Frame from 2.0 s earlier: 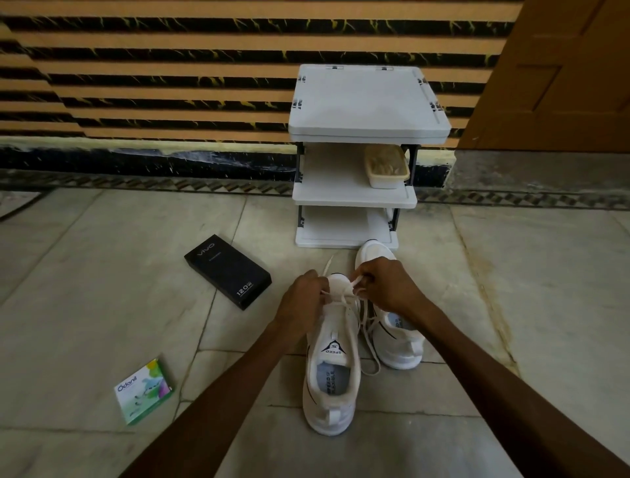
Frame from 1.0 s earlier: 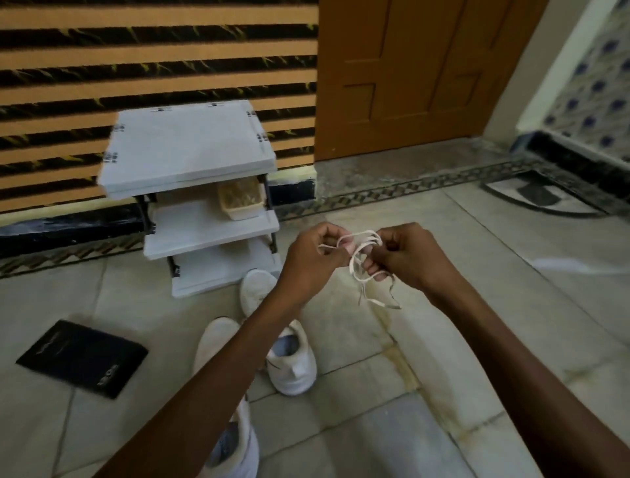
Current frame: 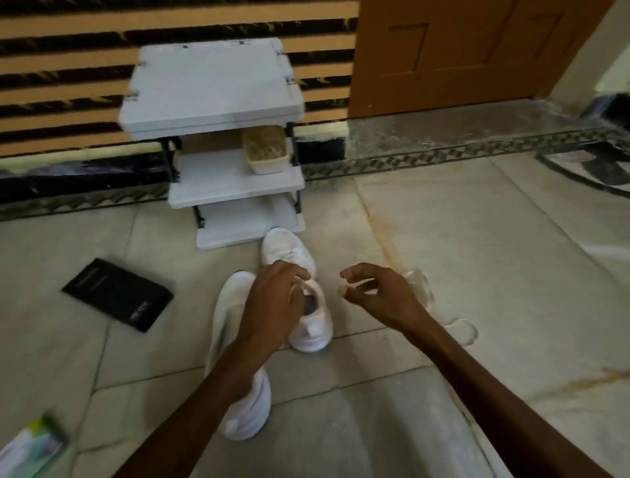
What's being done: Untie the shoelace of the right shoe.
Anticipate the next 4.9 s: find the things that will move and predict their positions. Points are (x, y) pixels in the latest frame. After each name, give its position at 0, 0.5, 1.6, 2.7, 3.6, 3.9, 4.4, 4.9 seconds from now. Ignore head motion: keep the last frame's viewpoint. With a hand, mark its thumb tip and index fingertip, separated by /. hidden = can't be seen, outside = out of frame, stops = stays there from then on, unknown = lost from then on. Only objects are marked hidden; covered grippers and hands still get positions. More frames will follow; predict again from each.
white sneaker: (234, 350) (235, 353) (207, 297) (195, 295) stops
white sneaker: (300, 290) (289, 291) stops
white shoelace: (285, 255) (285, 255) (285, 255) (309, 257) (286, 254) (285, 266) stops
left hand: (297, 281)/(307, 277) (269, 356)/(246, 308) (244, 305)/(212, 267) (279, 280)/(284, 276) (194, 197)/(209, 202) (256, 259)/(249, 268) (282, 279)/(266, 254) (276, 284)/(258, 268)
right hand: (339, 288)/(341, 277) (277, 316)/(289, 271) (276, 277)/(278, 271) (322, 234)/(316, 229) (340, 226)/(332, 234) (327, 267)/(351, 272) (301, 279)/(311, 271) (291, 300)/(292, 271)

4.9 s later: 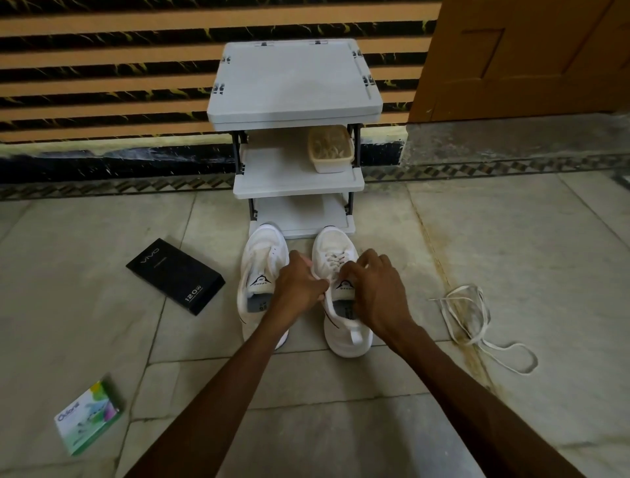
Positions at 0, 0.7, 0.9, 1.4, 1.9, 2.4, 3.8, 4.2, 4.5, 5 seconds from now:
white shoelace: (337, 263) (336, 262) (351, 277) (336, 263) (358, 259) (345, 262) (349, 264) (360, 271) (338, 261) (359, 271)
left hand: (328, 284)/(312, 265) (334, 281)/(312, 261) (328, 285)/(317, 269) (332, 277)/(328, 275) (328, 284)/(329, 279) (332, 281)/(329, 278) (335, 238)/(344, 239) (349, 278)/(347, 272) (322, 245)/(322, 240) (342, 284)/(347, 268)
right hand: (343, 302)/(345, 273) (336, 305)/(336, 284) (364, 289)/(368, 292) (337, 301)/(342, 288) (376, 242)/(375, 239) (356, 257)/(349, 260) (364, 284)/(363, 296) stops

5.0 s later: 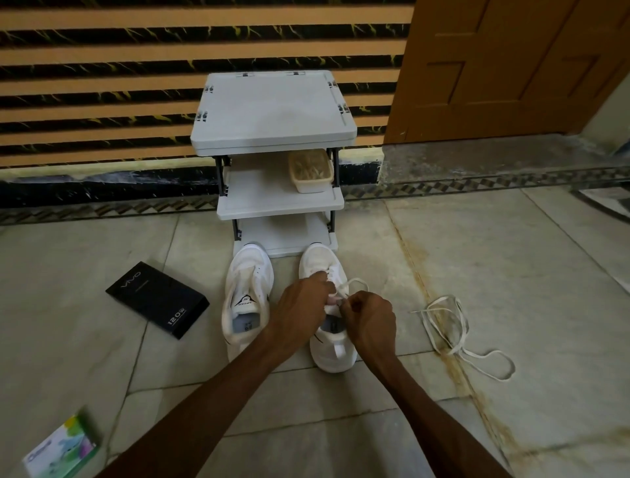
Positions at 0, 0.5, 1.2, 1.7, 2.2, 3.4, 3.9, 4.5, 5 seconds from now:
white shoelace: (342, 287) (319, 279) (326, 280) (325, 281) (317, 279) (316, 279) (334, 275) (345, 279) (342, 281)
left hand: (326, 300)/(330, 284) (311, 283)/(290, 253) (313, 295)/(286, 279) (311, 294)/(290, 279) (318, 291)/(295, 278) (311, 297)/(293, 280) (311, 298)/(303, 284) (311, 295)/(313, 284) (319, 297)/(325, 277)
right hand: (344, 298)/(345, 311) (338, 294)/(346, 304) (345, 291)/(355, 282) (334, 291)/(337, 290) (318, 293)/(320, 272) (314, 289)/(320, 282) (354, 277)/(352, 270) (361, 266)/(350, 256) (344, 295)/(344, 303)

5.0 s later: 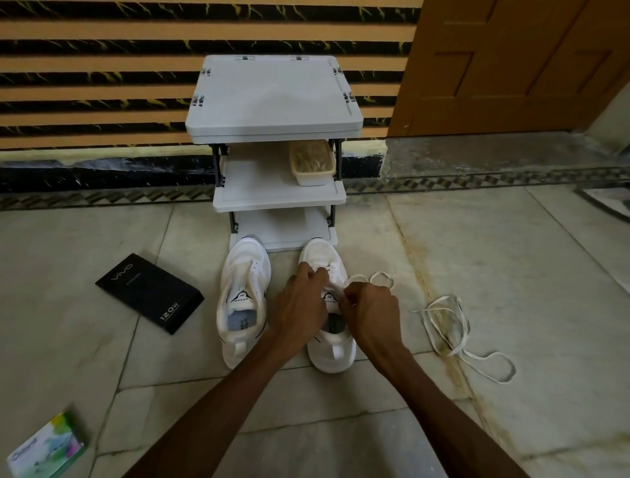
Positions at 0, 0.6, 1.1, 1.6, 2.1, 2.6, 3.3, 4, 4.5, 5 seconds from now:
white shoelace: (343, 279) (334, 279) (326, 272) (328, 275) (335, 283) (311, 273) (322, 278) (315, 282) (314, 289) (337, 277)
left hand: (318, 295)/(325, 275) (320, 292)/(326, 279) (313, 257)/(325, 245) (310, 265)/(319, 260) (329, 291)/(330, 278) (293, 275)/(301, 276) (318, 287)/(301, 262) (300, 297)/(286, 284) (303, 299)/(286, 285) (302, 302)/(285, 289)
right hand: (344, 294)/(344, 302) (348, 295)/(346, 306) (347, 291)/(349, 291) (348, 291)/(349, 295) (348, 291)/(349, 293) (348, 292)/(346, 306) (343, 290)/(349, 310) (328, 320)/(320, 297) (320, 306)/(321, 281) (361, 250)/(358, 244)

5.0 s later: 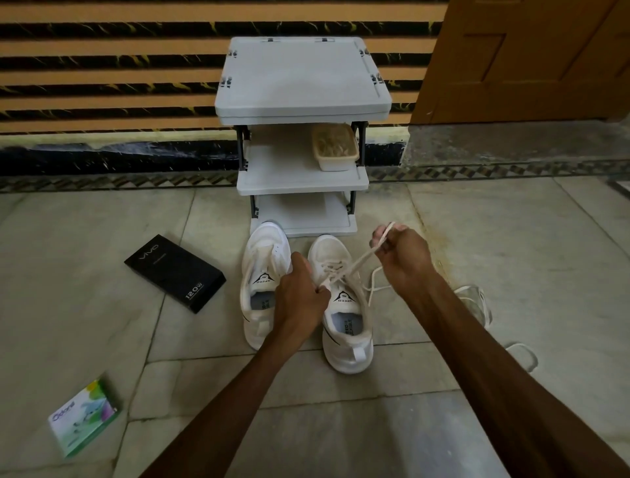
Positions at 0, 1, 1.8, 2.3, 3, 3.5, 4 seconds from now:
white shoelace: (360, 261) (333, 269) (339, 270) (349, 276) (339, 270) (350, 279) (334, 268)
left hand: (324, 286)/(308, 271) (323, 286)/(306, 272) (334, 286)/(342, 278) (357, 275)/(347, 288) (331, 259)/(340, 259) (353, 276)/(343, 273) (313, 249)/(327, 257)
right hand: (385, 236)/(382, 229) (340, 279)/(349, 276) (354, 284)/(362, 293) (363, 286)/(363, 299) (366, 287)/(368, 301) stops

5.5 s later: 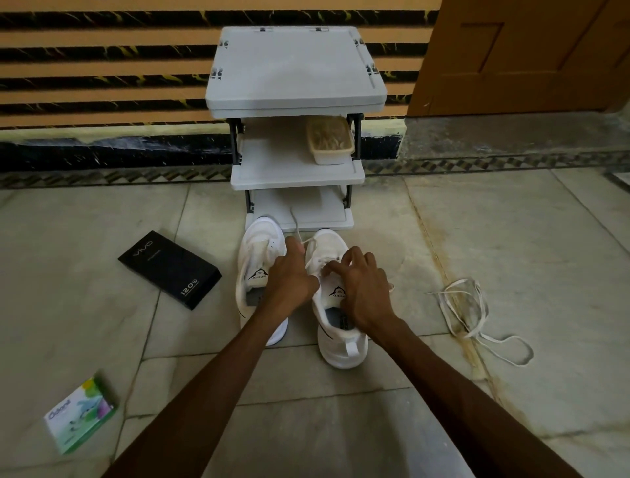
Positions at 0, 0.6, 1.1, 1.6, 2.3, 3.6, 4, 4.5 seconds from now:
white shoelace: (320, 259) (339, 266) (336, 261) (323, 263) (342, 260) (343, 265) (341, 269) (329, 266)
left hand: (312, 279)/(303, 252) (315, 279)/(304, 254) (317, 278)/(305, 254) (321, 278)/(308, 254) (316, 279)/(319, 257) (341, 247)/(348, 263) (341, 273)/(335, 272) (302, 228)/(309, 232)
right hand: (335, 299)/(328, 264) (345, 285)/(362, 256) (335, 260)/(338, 253) (327, 267)/(328, 268) (348, 236)/(345, 250) (359, 278)/(357, 286) (356, 276)/(355, 285) (358, 278)/(361, 288)

